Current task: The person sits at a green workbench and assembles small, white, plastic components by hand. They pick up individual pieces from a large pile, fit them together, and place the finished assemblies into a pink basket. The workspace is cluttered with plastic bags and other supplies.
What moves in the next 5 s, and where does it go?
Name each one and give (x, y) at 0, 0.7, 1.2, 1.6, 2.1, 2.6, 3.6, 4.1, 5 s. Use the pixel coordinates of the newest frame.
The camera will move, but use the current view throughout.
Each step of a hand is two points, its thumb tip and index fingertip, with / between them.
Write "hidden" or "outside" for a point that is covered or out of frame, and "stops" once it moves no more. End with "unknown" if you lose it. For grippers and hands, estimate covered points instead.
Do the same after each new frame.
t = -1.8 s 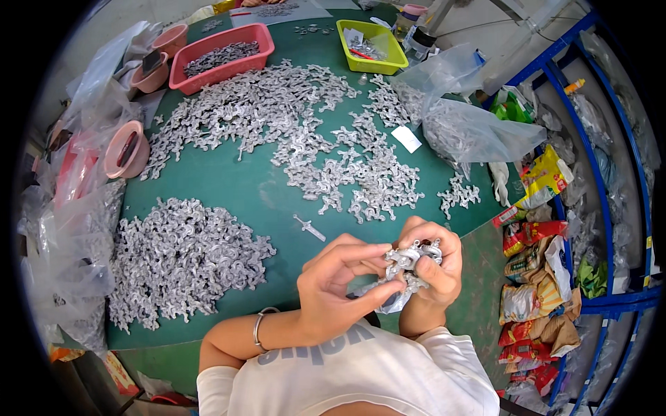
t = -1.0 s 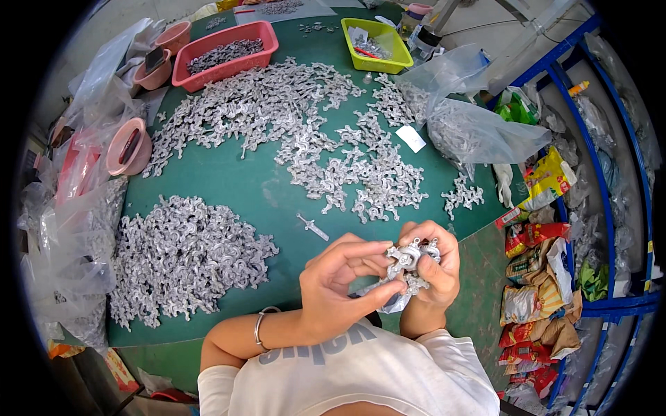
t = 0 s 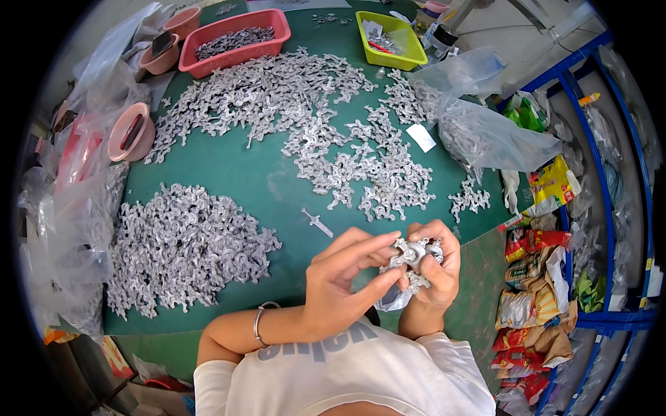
bunch of grey parts: (414, 261) (398, 250) (372, 241) (375, 252) (379, 261) (379, 266) (377, 262) (391, 234) (387, 236)
left hand: (393, 272)/(398, 231) (375, 249)/(381, 225) (326, 242)/(325, 222) (347, 252)/(350, 246) (351, 267)/(356, 261) (352, 272)/(359, 266) (352, 271)/(358, 264) (327, 227)/(323, 214) (320, 192)/(323, 189)
right hand: (431, 259)/(413, 241) (409, 230)/(396, 225) (384, 211)/(376, 219) (382, 230)/(374, 232) (392, 243)/(379, 239) (398, 251)/(385, 244) (394, 243)/(378, 242) (403, 206)/(391, 209) (381, 215)/(375, 204)

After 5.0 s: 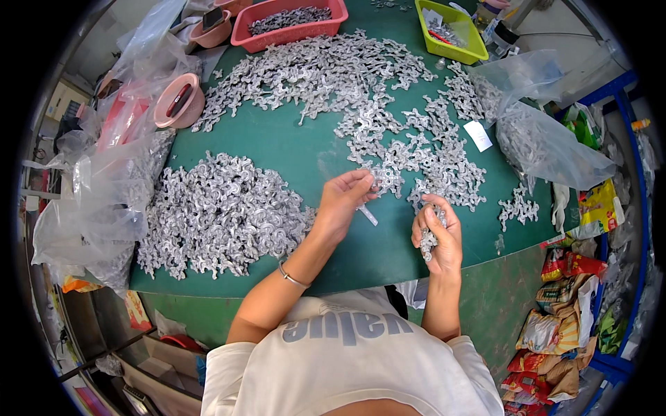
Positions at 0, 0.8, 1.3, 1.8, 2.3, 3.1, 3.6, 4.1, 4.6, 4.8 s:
bunch of grey parts: (431, 233) (444, 296) hidden hidden hidden hidden hidden hidden hidden hidden
small grey curved part: (379, 180) (366, 177) (375, 188) (396, 224) (251, 185) hidden hidden hidden hidden hidden
heap of grey parts: hidden hidden hidden hidden hidden (360, 105) (334, 86) (335, 94) (366, 134) (384, 148)
left hand: (368, 177)/(372, 174) (358, 181)/(356, 175) (363, 192)/(363, 183) (380, 232)/(384, 220) (248, 195)/(246, 179) (221, 128)/(212, 106) (334, 110)/(297, 80) (327, 118)/(312, 88) (356, 157)/(346, 124) (373, 173)/(383, 145)
right hand: (428, 210)/(424, 198) (445, 283)/(444, 283) (438, 273)/(438, 271) (429, 236)/(433, 217) (384, 236)/(382, 228) (430, 186)/(432, 173) (347, 81)/(357, 56) (347, 98)/(350, 70) (378, 130)/(377, 117) (397, 138)/(396, 130)

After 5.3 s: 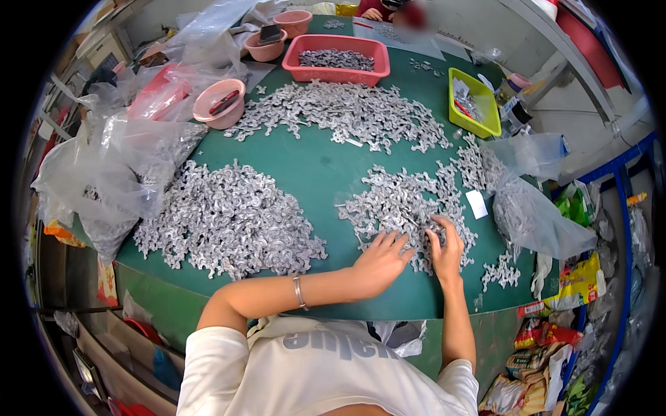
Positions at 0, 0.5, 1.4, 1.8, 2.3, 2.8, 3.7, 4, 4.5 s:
small grey curved part: hidden (405, 266) (413, 279) (413, 282) (417, 294) (422, 297) hidden hidden hidden
small grey curved part: hidden hidden hidden hidden hidden hidden (421, 221) (405, 259) (399, 271)
left hand: (395, 266)/(408, 249) (398, 274)/(411, 252) (391, 287)/(398, 271) (393, 294)/(398, 277) (403, 319)/(406, 299) (405, 320)/(411, 303) (336, 260)/(342, 240) (388, 272)/(398, 244) (389, 262)/(388, 269)
right hand: (430, 230)/(437, 220) (413, 256)/(409, 254) (426, 283)/(420, 266) (426, 285)/(419, 268) (434, 289)/(418, 278) (439, 293)/(422, 281) (424, 234)/(429, 226) (407, 269)/(415, 258) (409, 276)/(415, 274)

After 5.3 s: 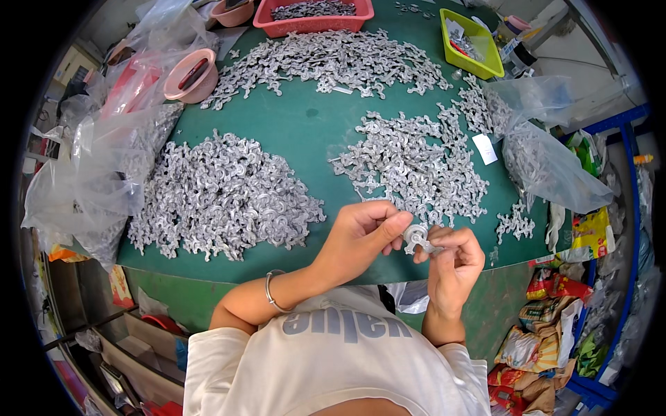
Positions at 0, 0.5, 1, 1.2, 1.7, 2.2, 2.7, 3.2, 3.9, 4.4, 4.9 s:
small grey curved part: (418, 238) (429, 256) (428, 258) (428, 258) (427, 260) (424, 263) hidden hidden (438, 235) (445, 248) hidden
small grey curved part: hidden hidden hidden hidden hidden hidden hidden hidden (410, 216) (415, 229) hidden
left hand: (406, 216)/(403, 237) (428, 217)/(415, 244) (430, 220)/(421, 247) (431, 219)/(420, 248) (437, 218)/(418, 249) (440, 220)/(414, 251) (426, 234)/(418, 242) (350, 178)/(344, 158) (391, 214)/(396, 222) (392, 227)/(402, 227) (303, 205)/(297, 203)
right hand: (434, 251)/(436, 245) (416, 292)/(444, 267) (408, 292)/(441, 269) (407, 294)/(439, 271) (396, 302)/(435, 276) (398, 310)/(432, 275) (423, 250)/(430, 224) (440, 214)/(431, 213) (419, 217)/(411, 209) (426, 232)/(425, 219) (389, 211)/(392, 194)

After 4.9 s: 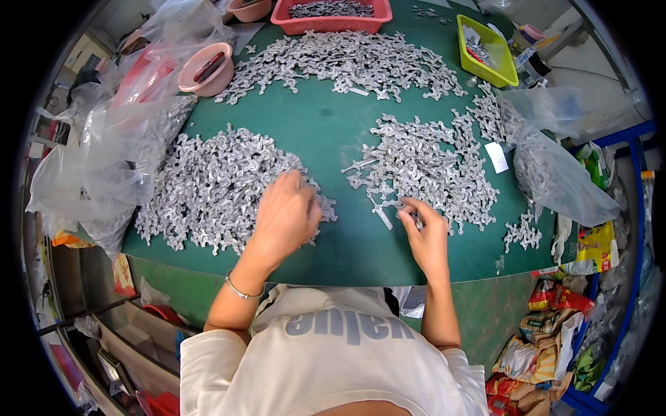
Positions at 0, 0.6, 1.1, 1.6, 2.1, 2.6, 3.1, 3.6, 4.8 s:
small grey curved part: hidden hidden hidden hidden (455, 255) (453, 282) (465, 211) hidden (452, 239)
small grey curved part: hidden hidden (435, 171) (416, 213) (422, 227) (428, 248) (343, 211) hidden hidden
left hand: (317, 204)/(311, 202) (352, 201)/(362, 176) (375, 192)/(374, 187) (397, 202)/(404, 200) (404, 218)/(413, 212) (415, 231)/(427, 227) (335, 196)/(341, 193) (303, 188)/(302, 171) (394, 233)/(401, 228)
right hand: (402, 214)/(405, 198) (395, 172)/(397, 166) (439, 178)/(434, 183) (448, 194)/(449, 182) (425, 241)/(436, 226) (413, 267)/(438, 257) (447, 203)/(456, 194) (442, 174)/(444, 165) (437, 222)/(428, 219)

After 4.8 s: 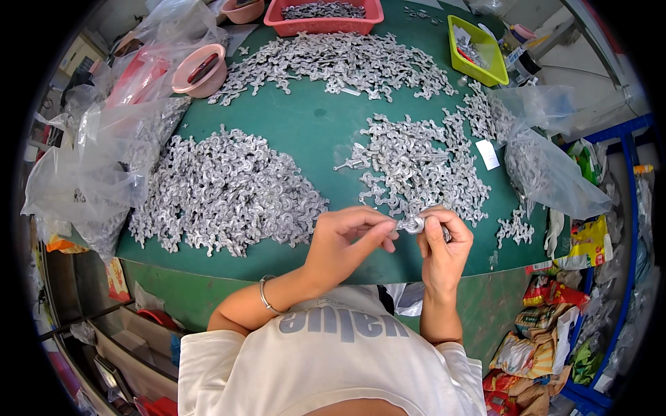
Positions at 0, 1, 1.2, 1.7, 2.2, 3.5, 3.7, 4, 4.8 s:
small grey curved part: (411, 224) (442, 218) (439, 207) hidden hidden hidden hidden hidden hidden
small grey curved part: hidden hidden hidden (415, 197) (422, 217) hidden hidden hidden hidden
small grey curved part: hidden hidden hidden hidden hidden hidden hidden (392, 200) (400, 227)
left hand: (387, 229)/(394, 223) (370, 193)/(373, 174) (370, 192)/(374, 175) (400, 208)/(403, 183) (401, 227)/(406, 217) (297, 198)/(294, 181) (321, 208)/(320, 190) (371, 226)/(374, 197) (379, 227)/(382, 232)
right hand: (430, 217)/(421, 214) (457, 199)/(450, 199) (422, 195)/(424, 193) (426, 195)/(423, 201) (440, 215)/(428, 211) (378, 193)/(384, 186) (386, 183)/(388, 178) (406, 201)/(400, 193) (419, 217)/(409, 231)

